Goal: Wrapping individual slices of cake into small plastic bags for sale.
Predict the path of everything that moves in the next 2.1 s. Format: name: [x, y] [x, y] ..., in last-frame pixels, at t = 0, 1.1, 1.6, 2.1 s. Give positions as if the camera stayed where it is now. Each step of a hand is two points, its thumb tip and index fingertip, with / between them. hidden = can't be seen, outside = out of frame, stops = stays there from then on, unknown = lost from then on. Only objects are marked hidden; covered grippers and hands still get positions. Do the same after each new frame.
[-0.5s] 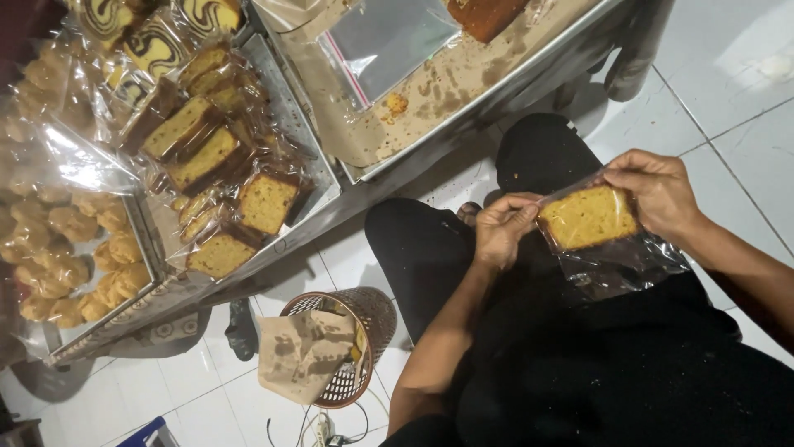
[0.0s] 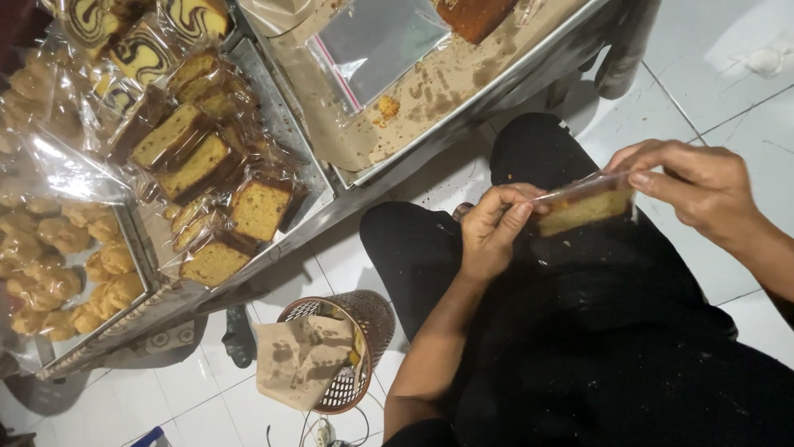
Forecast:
yellow cake slice in clear plastic bag: [583, 207] [606, 188] [610, 205] [575, 212]
left hand: [527, 207]/[529, 205] [546, 195]/[533, 151] [559, 170]/[575, 165] [546, 167]/[568, 162]
right hand: [635, 181]/[630, 180] [622, 177]/[625, 176] [677, 168]/[677, 171] [662, 188]/[635, 185]

